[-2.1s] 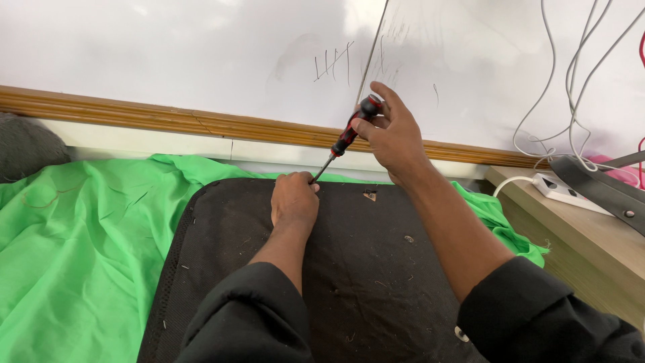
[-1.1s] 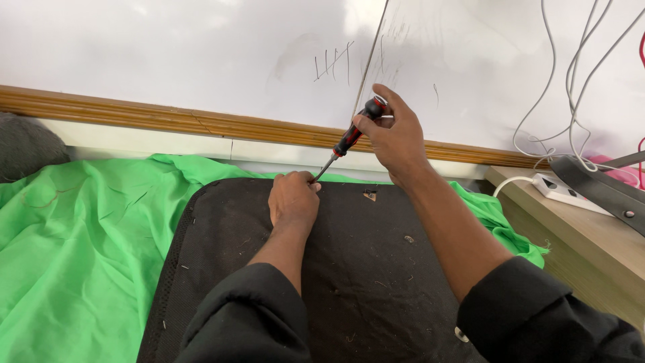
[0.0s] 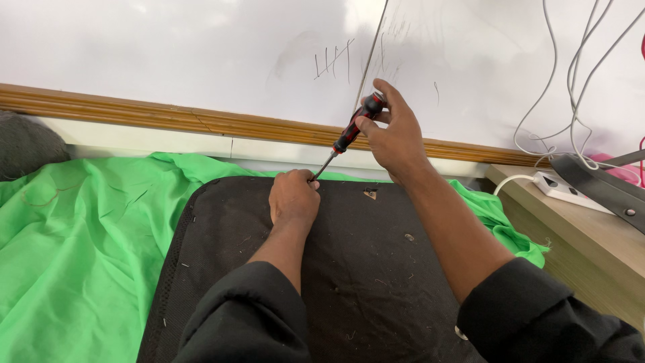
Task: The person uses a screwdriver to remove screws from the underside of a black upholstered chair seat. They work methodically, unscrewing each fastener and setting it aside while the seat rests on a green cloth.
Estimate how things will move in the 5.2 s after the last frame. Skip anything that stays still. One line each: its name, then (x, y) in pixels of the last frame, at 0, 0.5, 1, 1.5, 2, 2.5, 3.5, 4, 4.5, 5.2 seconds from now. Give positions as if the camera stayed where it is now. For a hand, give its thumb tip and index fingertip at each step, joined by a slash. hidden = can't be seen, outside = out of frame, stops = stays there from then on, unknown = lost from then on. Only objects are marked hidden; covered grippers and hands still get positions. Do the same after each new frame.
right hand: (358, 121)/(373, 85) (352, 116)/(367, 88) (353, 116)/(366, 91) (354, 116)/(370, 93) (357, 115)/(375, 94) (362, 122)/(378, 89) (347, 115)/(365, 99) (356, 116)/(370, 101) stops

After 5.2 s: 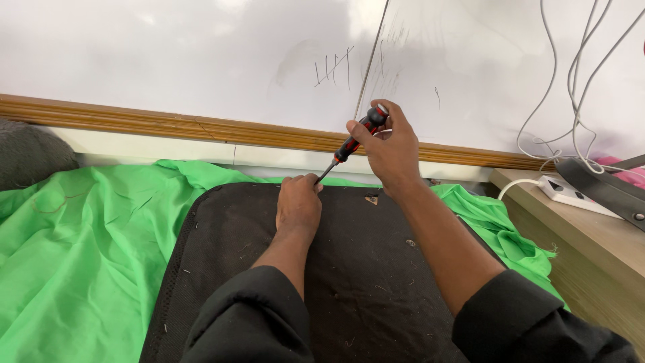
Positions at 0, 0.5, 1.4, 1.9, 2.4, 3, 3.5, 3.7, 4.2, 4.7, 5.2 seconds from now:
red and black screwdriver: (352, 145) (358, 155) (366, 156) (362, 152) (358, 152) (355, 153) (354, 151) (356, 153) (351, 155) stops
left hand: (319, 184)/(317, 186) (319, 186)/(319, 185) (315, 196)/(320, 186) (313, 196)/(317, 183) (313, 199)/(320, 186) (321, 186)/(321, 181) (327, 186)/(321, 184) (326, 186)/(322, 188) (325, 185)/(323, 188) (322, 188)/(320, 188) (319, 193)/(317, 193)
right hand: (352, 129)/(371, 108) (367, 138)/(384, 123) (370, 154)/(384, 143) (364, 148)/(384, 129) (357, 145)/(372, 126) (354, 155)/(362, 136) (342, 143)/(352, 146) (361, 154)/(365, 138) (346, 158)/(354, 155) (347, 160)/(353, 155) (342, 162)/(348, 158)

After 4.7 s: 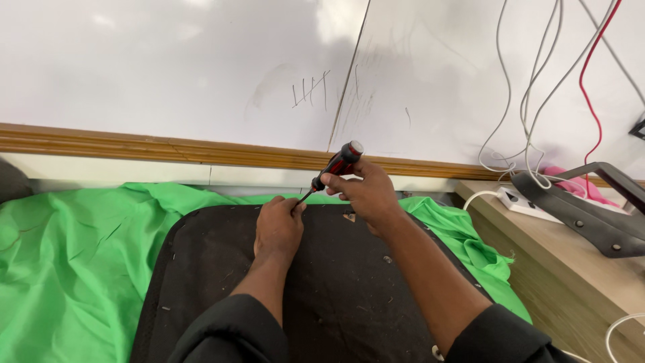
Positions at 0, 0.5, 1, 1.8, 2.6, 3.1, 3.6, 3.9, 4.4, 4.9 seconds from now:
left hand: (301, 204)/(299, 204) (298, 209)/(296, 209) (299, 212)/(298, 207) (295, 226)/(296, 204) (305, 207)/(301, 208) (305, 205)/(302, 200) (304, 205)/(302, 203) (295, 211)/(298, 205) (293, 218)/(299, 206) (293, 222)/(300, 211)
right hand: (324, 178)/(331, 173) (320, 181)/(326, 176) (323, 184)/(332, 184) (323, 172)/(344, 167) (315, 176)/(337, 174) (333, 175)/(335, 156) (328, 181)/(335, 174) (324, 164)/(336, 171) (328, 171)/(337, 170) (312, 167)/(328, 176)

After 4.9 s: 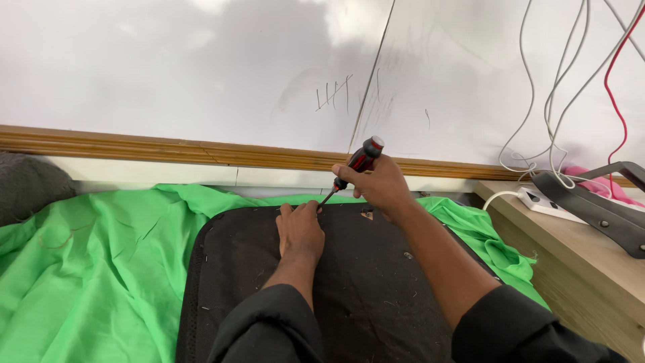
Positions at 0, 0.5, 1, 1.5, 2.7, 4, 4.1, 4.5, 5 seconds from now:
red and black screwdriver: (349, 173) (350, 176) (340, 173) (334, 169) (334, 171) (348, 173) (348, 174) (347, 172) (339, 169)
black upholstered chair seat: (332, 300) (332, 300) (323, 294) (321, 293) (327, 291) stops
left hand: (312, 222)/(319, 211) (322, 203)/(320, 201) (320, 201)/(321, 206) (316, 206)/(318, 207) (317, 203)/(318, 208) (315, 207)/(314, 209) stops
right hand: (334, 170)/(348, 177) (339, 175)/(342, 180) (402, 221)/(428, 225) (406, 228)/(429, 229) (348, 167)/(348, 134) (345, 153)/(355, 155) (351, 159)/(359, 147) (345, 164)/(356, 159) (333, 160)/(347, 152)

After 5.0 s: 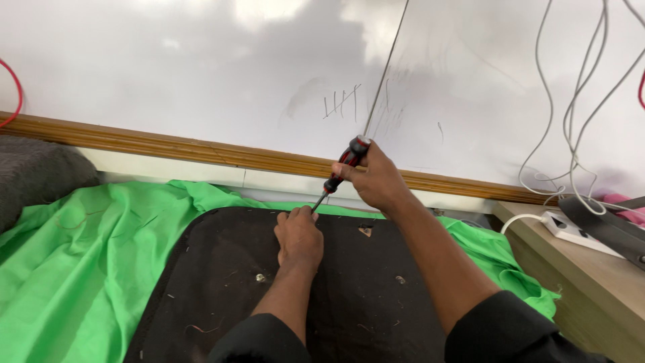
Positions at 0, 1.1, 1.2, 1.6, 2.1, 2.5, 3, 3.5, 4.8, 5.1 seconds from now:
left hand: (312, 215)/(313, 217) (312, 213)/(311, 216) (312, 212)/(311, 216) (314, 214)/(314, 218) (311, 213)/(311, 215) (314, 206)/(313, 210) (317, 209)/(313, 208) (305, 227)/(308, 201) (316, 208)/(314, 209) (319, 206)/(317, 204)
right hand: (333, 166)/(349, 158) (326, 172)/(346, 160) (326, 172)/(345, 161) (325, 162)/(341, 166) (340, 171)/(351, 142) (337, 165)/(356, 162) (351, 152)/(359, 155) (341, 166)/(355, 143) (350, 165)/(357, 139) (351, 161)/(367, 157)

